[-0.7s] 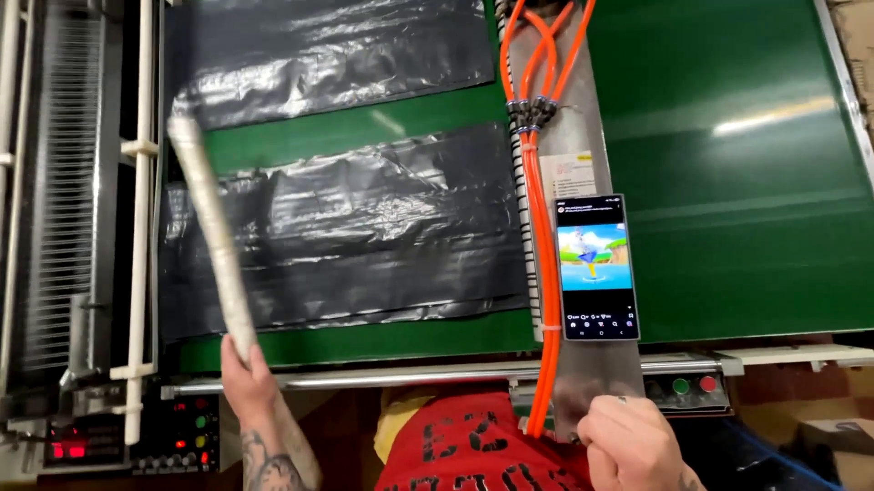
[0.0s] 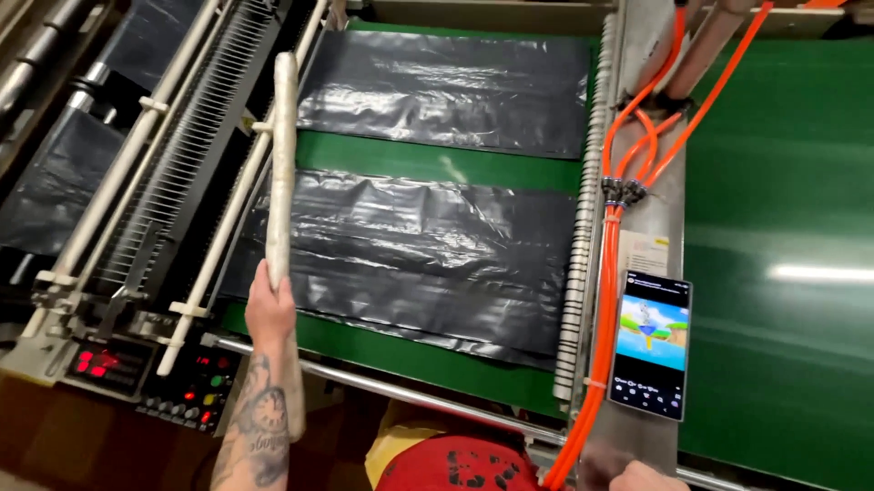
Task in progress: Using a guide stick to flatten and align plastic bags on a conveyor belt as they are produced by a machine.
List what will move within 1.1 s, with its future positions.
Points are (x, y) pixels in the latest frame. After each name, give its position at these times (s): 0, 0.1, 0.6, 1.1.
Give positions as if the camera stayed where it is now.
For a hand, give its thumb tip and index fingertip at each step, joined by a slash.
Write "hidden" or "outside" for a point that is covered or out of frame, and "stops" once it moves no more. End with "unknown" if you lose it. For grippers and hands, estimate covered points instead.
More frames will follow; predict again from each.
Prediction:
long white wrapped guide stick: (279, 245) (279, 254) (286, 275) (278, 264)
left hand: (282, 281)/(263, 262) (285, 303)/(267, 283) (287, 335)/(270, 314) (285, 333)/(264, 317)
right hand: outside outside (631, 483)/outside (628, 480)/outside

